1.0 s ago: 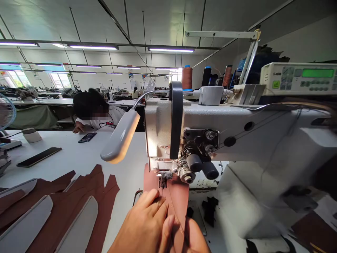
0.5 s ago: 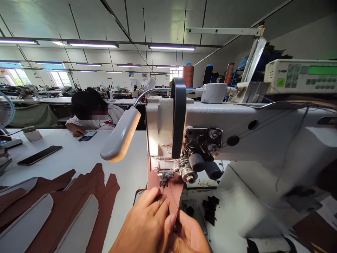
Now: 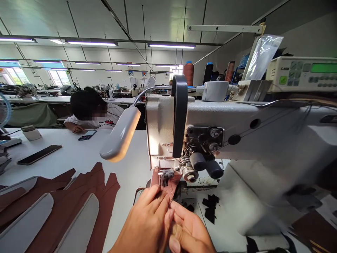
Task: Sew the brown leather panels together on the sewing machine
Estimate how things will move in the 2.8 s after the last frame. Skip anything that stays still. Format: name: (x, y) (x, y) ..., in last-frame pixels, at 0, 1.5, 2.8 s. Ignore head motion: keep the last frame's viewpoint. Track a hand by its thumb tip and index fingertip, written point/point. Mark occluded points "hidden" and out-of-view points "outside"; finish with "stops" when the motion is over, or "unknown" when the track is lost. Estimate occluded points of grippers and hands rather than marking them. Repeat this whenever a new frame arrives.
brown leather panel with stitched seam: (166, 183) (164, 182) (156, 178)
left hand: (167, 209)/(175, 210) (152, 199)/(165, 194) (152, 183)/(161, 184)

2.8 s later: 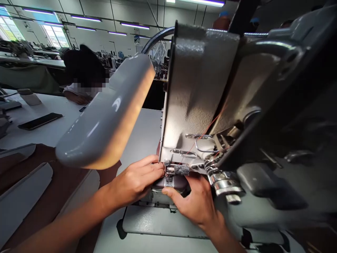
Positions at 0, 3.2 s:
brown leather panel with stitched seam: (163, 171) (157, 174)
left hand: (156, 174)/(167, 177) outside

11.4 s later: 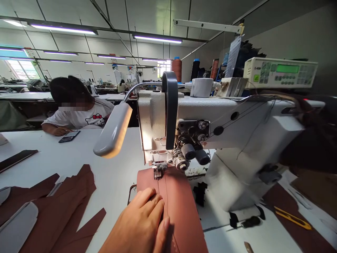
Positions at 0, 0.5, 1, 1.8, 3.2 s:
brown leather panel with stitched seam: (174, 209) (170, 206) (166, 199) (160, 188) (149, 172)
left hand: (164, 216)/(165, 226) (164, 217)/(164, 225) (164, 212)/(165, 216) (163, 212)/(164, 215) (148, 205)/(159, 196)

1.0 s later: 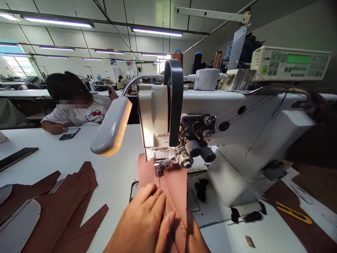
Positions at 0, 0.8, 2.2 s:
brown leather panel with stitched seam: (168, 197) (162, 185) (150, 169)
left hand: (167, 210)/(168, 214) (166, 210)/(167, 213) (151, 203)/(161, 194)
right hand: (165, 211)/(158, 209) (166, 210)/(156, 196) (170, 185)/(162, 186)

